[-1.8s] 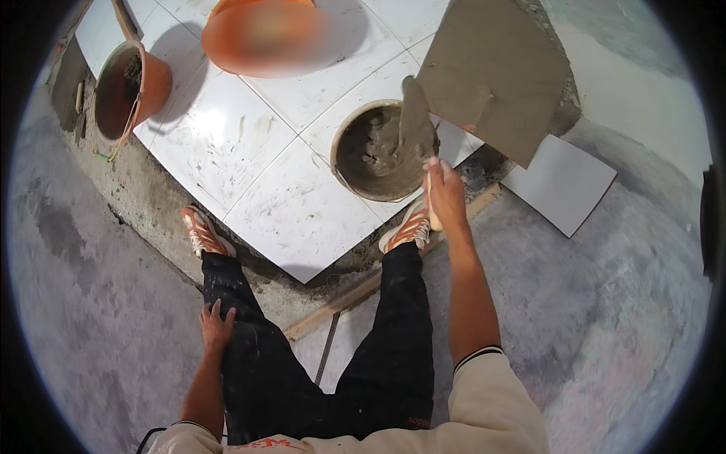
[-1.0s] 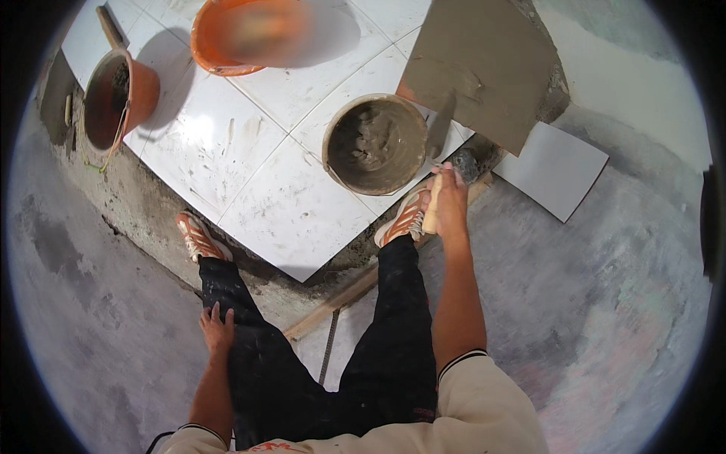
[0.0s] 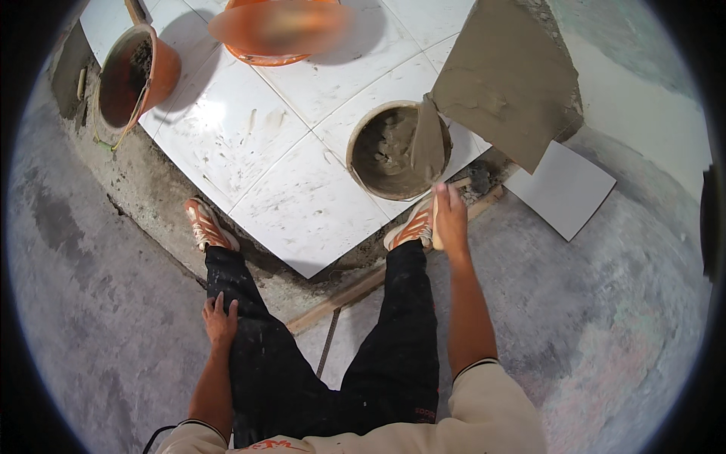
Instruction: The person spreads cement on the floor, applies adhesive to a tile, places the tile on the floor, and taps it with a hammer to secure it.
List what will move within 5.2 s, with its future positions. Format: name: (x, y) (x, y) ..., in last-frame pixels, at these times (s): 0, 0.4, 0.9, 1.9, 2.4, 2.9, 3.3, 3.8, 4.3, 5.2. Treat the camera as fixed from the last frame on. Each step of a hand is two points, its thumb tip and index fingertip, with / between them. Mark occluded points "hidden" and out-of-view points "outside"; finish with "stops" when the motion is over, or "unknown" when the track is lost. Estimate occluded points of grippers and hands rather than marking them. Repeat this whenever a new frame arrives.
pointed trowel with wooden handle: (431, 168) (440, 233) (482, 65) (458, 187) (456, 166) (449, 185) (515, 175) (530, 164) (512, 58) (524, 53)
right hand: (441, 187)/(432, 196) (444, 258)/(447, 263) (498, 86)/(508, 84) (464, 204)/(452, 206) (470, 177)/(456, 182) (448, 204)/(448, 202) (508, 196)/(507, 199) (534, 166)/(523, 167) (514, 56)/(505, 63) (532, 51)/(523, 60)

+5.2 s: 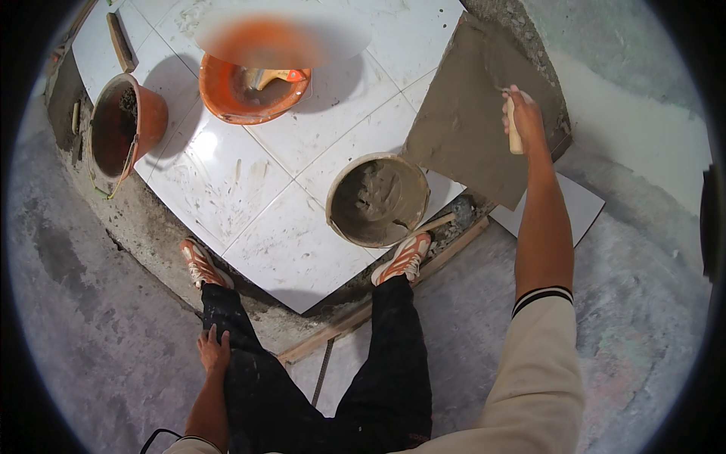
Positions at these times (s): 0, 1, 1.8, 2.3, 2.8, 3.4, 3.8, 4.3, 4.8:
pointed trowel with wooden handle: (504, 89) (475, 67) (552, 118) (562, 144) (560, 151) (537, 192) (509, 233) (458, 246) (464, 241)
right hand: (512, 86)/(503, 96) (469, 71)/(476, 83) (557, 120)/(554, 131) (564, 144)/(560, 155) (561, 154)/(556, 162) (539, 194)/(530, 202) (509, 240)/(501, 240) (456, 254)/(452, 254) (468, 258)/(458, 260)

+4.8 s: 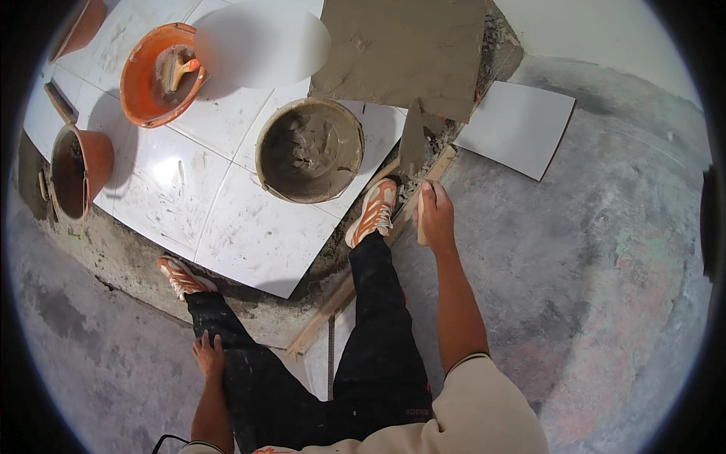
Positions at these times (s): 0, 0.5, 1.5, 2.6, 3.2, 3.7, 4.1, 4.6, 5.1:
pointed trowel with wooden handle: (416, 168) (482, 148) (321, 159) (317, 208) (320, 196) (320, 196) (320, 196) hidden hidden
large white tile with mortar-coated back: (400, 48) (400, 48) (400, 48) (400, 48) (400, 48) (408, 45) (412, 67) (54, 362) hidden
left hand: (217, 338)/(204, 331) (217, 337)/(205, 330) (220, 336)/(207, 330) (223, 339)/(210, 333) (224, 189)/(221, 181) outside/(322, 1) outside/(325, 25) unknown
right hand: (426, 184)/(419, 191) (495, 145)/(484, 154) (324, 176)/(327, 186) (330, 218)/(315, 224) (457, 146)/(448, 146) (504, 51)/(479, 53) (530, 108)/(496, 98) (703, 240)/(667, 214) unknown

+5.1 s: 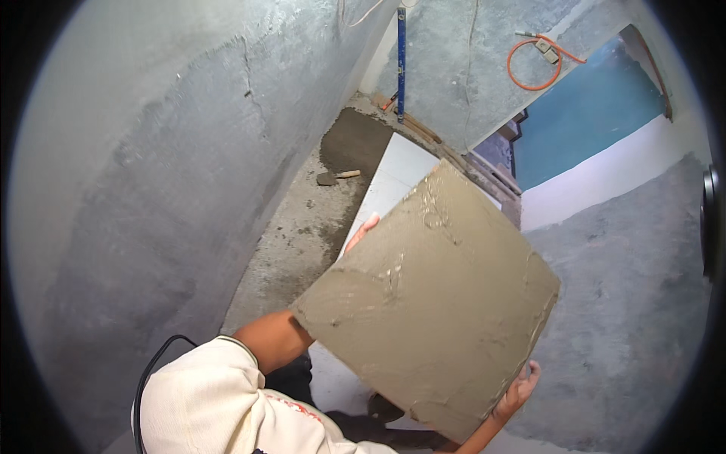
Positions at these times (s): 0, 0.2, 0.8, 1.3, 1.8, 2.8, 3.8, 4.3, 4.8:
large white tile with mortar-coated back: (437, 301) (417, 266) (425, 238) (386, 184) (384, 122) (359, 143) stops
left hand: (373, 220)/(406, 228) (347, 177)/(380, 183) (344, 148)/(375, 151) (334, 169)/(348, 178) (342, 136)/(348, 146) (329, 134)/(324, 136) (325, 128)/(319, 129) stops
right hand: (516, 376)/(528, 363) (506, 338)/(522, 331) (523, 281)/(537, 271) (466, 174)/(471, 161) (454, 109)/(458, 105) (388, 153)/(388, 159) (380, 147)/(383, 151) stops

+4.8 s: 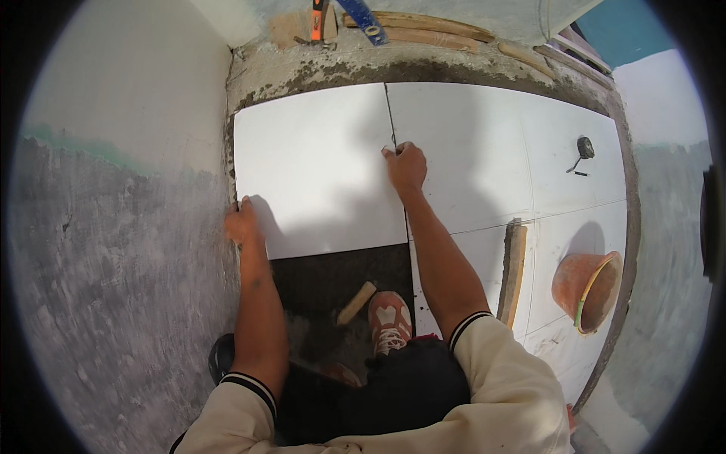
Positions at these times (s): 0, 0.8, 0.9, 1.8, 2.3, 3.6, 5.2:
left hand: (246, 198)/(236, 204) (246, 198)/(243, 196) (245, 201)/(243, 198) (331, 202)/(305, 181) (335, 202)/(307, 179) (302, 184)/(279, 162) unknown
right hand: (385, 152)/(397, 153) (397, 156)/(402, 157) (398, 156)/(402, 156) (410, 152)/(413, 153) (411, 151)/(415, 153) (430, 381)/(432, 380) (463, 398)/(459, 397)

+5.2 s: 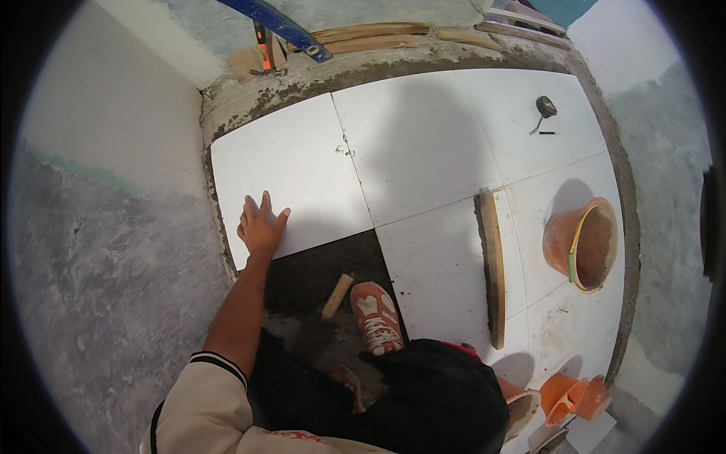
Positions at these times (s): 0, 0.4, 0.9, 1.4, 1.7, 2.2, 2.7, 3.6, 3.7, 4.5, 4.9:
right hand: (477, 386)/(473, 386) (480, 392)/(476, 392) (496, 356)/(490, 358) (448, 402)/(447, 403) outside outside outside outside outside (527, 437)/(522, 438) (525, 442)/(522, 443)

